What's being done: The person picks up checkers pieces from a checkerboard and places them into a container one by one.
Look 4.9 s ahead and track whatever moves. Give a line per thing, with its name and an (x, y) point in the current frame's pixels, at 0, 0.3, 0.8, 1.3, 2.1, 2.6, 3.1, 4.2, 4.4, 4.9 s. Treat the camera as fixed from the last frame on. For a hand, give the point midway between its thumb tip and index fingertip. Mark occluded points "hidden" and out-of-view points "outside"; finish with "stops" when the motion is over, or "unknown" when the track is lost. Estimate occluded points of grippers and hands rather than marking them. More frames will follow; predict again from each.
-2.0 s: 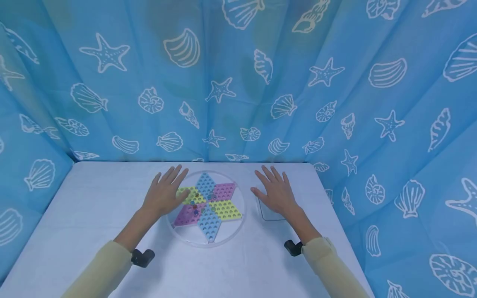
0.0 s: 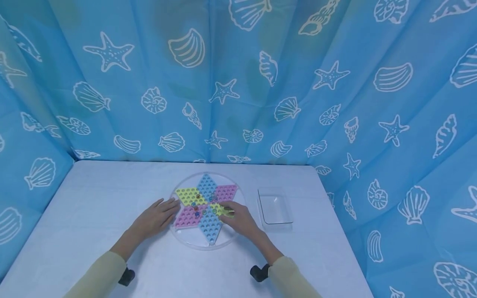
pale green glass marble: (212, 207) (212, 207) (212, 207) (212, 207) (213, 206) (230, 203) (260, 199) (267, 201) (266, 200) (263, 197)
right hand: (224, 208) (221, 209) (218, 208) (219, 208) (219, 208) (234, 201) (262, 196) (269, 198) (268, 198) (265, 194)

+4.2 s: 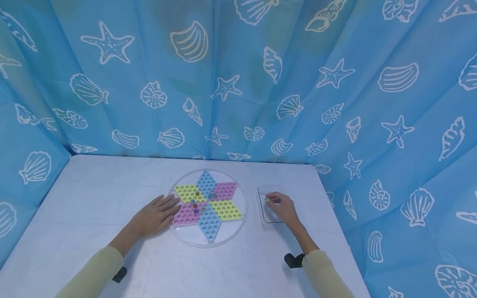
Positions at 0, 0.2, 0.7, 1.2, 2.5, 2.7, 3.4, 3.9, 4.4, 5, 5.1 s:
pale green glass marble: (267, 199) (266, 199) (263, 196) hidden hidden hidden hidden (277, 201) stops
right hand: (269, 197) (268, 196) (265, 192) (263, 194) (264, 186) (259, 185) (237, 190) (222, 200) (213, 205) stops

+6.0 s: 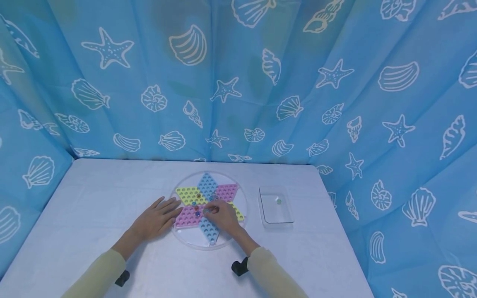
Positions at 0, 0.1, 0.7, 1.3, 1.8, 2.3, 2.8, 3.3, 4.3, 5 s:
pale yellow glass marble: (204, 209) (205, 209) (215, 208) (236, 208) (256, 202) (265, 198) (265, 196) (263, 197) hidden hidden
right hand: (210, 208) (210, 208) (219, 208) (240, 207) (259, 200) (268, 195) (268, 195) (266, 195) (266, 195) (268, 190)

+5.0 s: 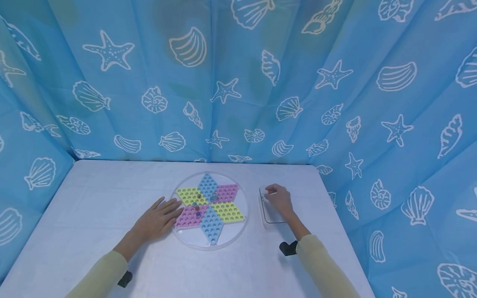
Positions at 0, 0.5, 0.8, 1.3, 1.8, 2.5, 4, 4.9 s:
light blue glass marble: (216, 199) (216, 199) (216, 199) (216, 199) (216, 199) (216, 199) (218, 197) (243, 191)
right hand: (268, 190) (258, 186) (246, 189) (231, 196) (225, 198) (222, 197) (223, 195) (246, 189)

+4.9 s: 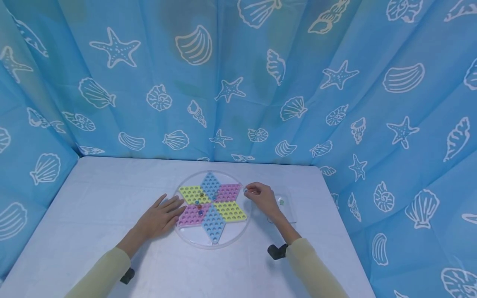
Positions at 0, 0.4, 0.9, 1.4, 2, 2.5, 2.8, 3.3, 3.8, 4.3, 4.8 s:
light blue glass marble: (245, 190) (260, 192) (270, 197) (269, 199) (267, 201) stops
right hand: (249, 188) (263, 190) (273, 195) (272, 198) (270, 201) (269, 201) (269, 201) (269, 202) (270, 201) (272, 193) (261, 189)

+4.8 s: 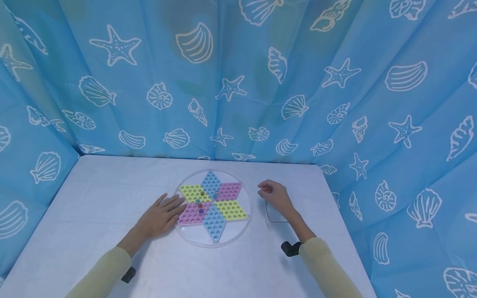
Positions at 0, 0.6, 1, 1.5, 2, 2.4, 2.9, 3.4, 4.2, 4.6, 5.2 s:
dark glass marble: (218, 191) (218, 191) (218, 191) (218, 191) (218, 191) (218, 191) (218, 191) (218, 191) (225, 189) (239, 185) (268, 187)
right hand: (262, 188) (242, 188) (233, 189) (227, 190) (223, 190) (222, 190) (222, 190) (222, 190) (229, 188) (243, 184) (270, 185)

